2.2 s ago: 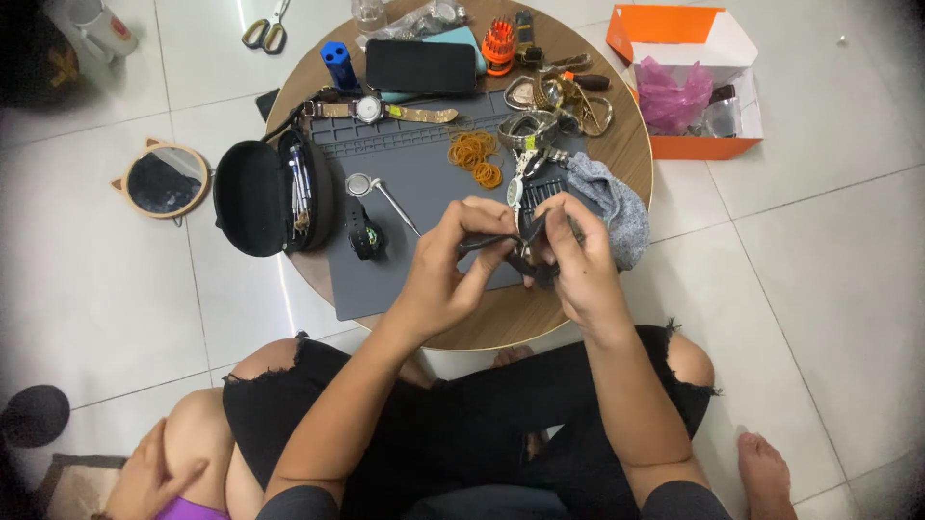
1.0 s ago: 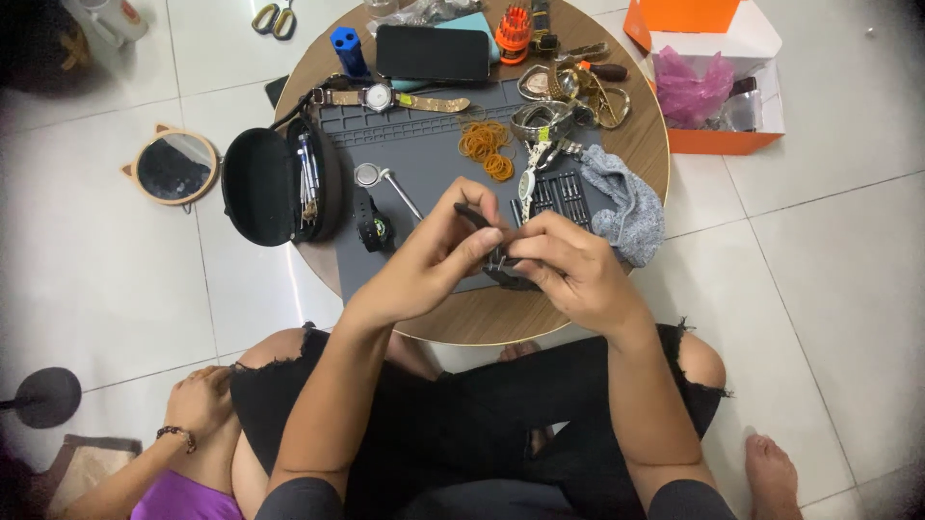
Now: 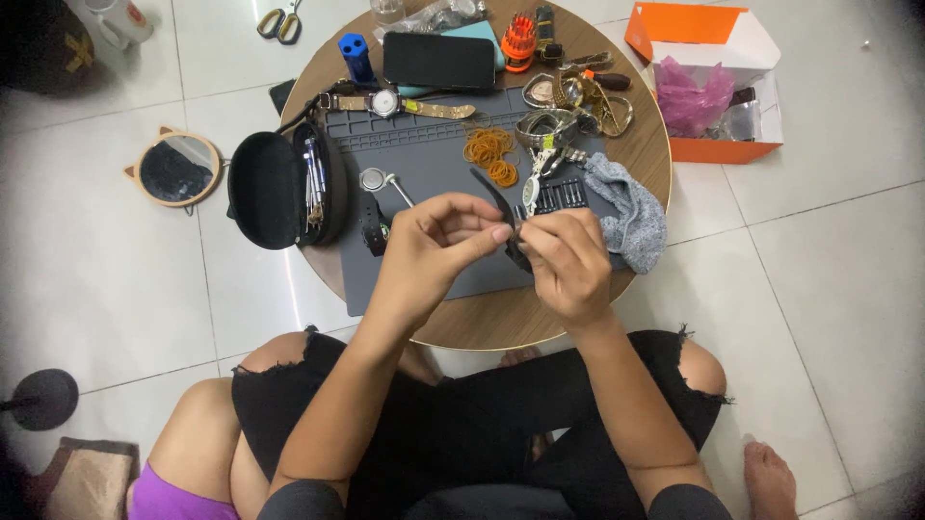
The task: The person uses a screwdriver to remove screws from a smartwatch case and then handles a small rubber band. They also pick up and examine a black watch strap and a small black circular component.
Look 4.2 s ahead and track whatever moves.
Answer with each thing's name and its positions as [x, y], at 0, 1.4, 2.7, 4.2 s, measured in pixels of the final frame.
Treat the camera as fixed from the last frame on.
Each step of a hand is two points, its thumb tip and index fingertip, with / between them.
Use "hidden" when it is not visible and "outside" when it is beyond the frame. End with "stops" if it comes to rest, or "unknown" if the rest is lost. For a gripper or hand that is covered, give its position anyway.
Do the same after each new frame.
wristwatch with black strap and silver case: [516, 234] [514, 225] [536, 231] [533, 214]
left hand: [508, 236]/[497, 212] [506, 206]/[472, 184] [528, 231]/[533, 242] [535, 237]/[524, 196]
right hand: [517, 238]/[514, 229] [515, 235]/[516, 226] [527, 239]/[535, 228] [540, 221]/[547, 206]

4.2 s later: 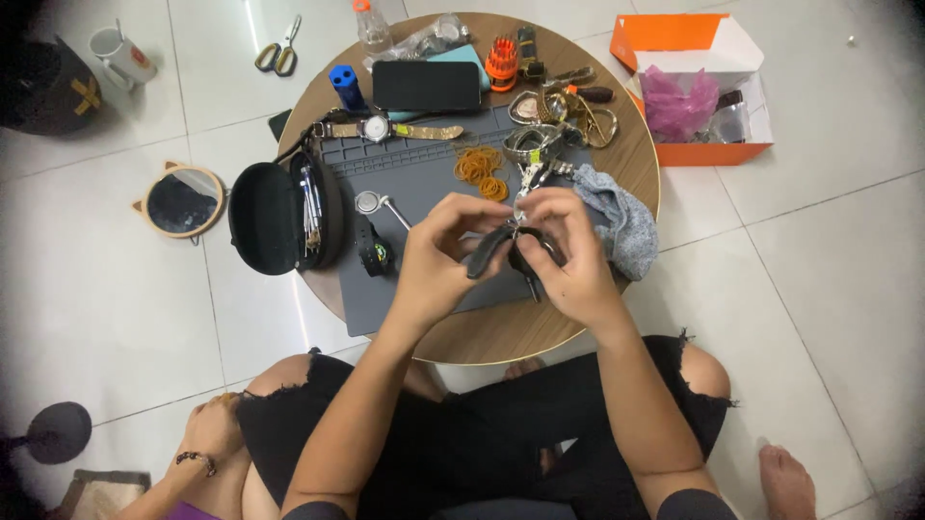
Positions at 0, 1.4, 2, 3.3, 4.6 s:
wristwatch with black strap and silver case: [516, 227] [598, 231] [565, 225] [581, 209] [534, 256]
left hand: [519, 248]/[506, 210] [570, 302]/[577, 236] [523, 238]/[527, 218] [457, 211]/[452, 208] [491, 218]/[501, 215]
right hand: [523, 233]/[529, 218] [640, 184]/[622, 186] [607, 205]/[601, 162] [581, 212]/[562, 193] [520, 268]/[507, 208]

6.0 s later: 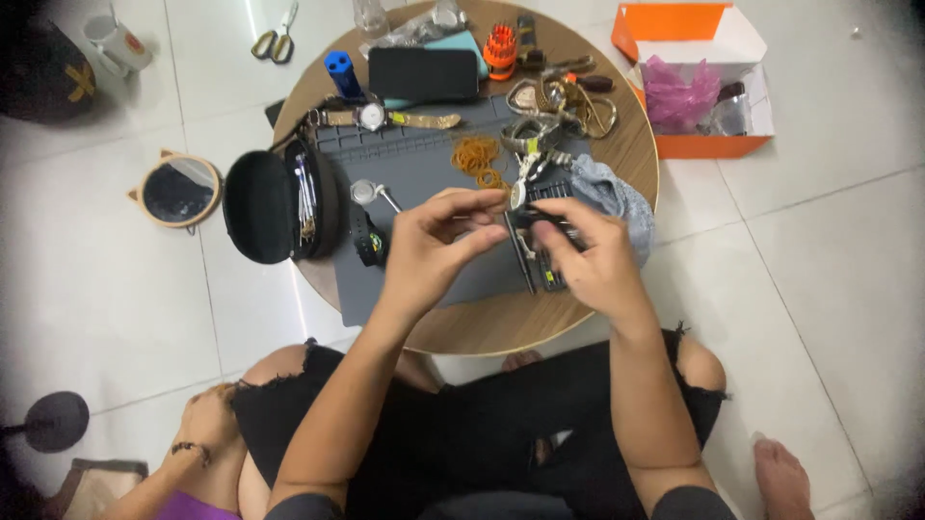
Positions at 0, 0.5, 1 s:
wristwatch with black strap and silver case: [535, 220] [516, 236] [517, 236]
right hand: [539, 227]/[532, 208] [517, 245]/[512, 222] [511, 241]/[509, 217]

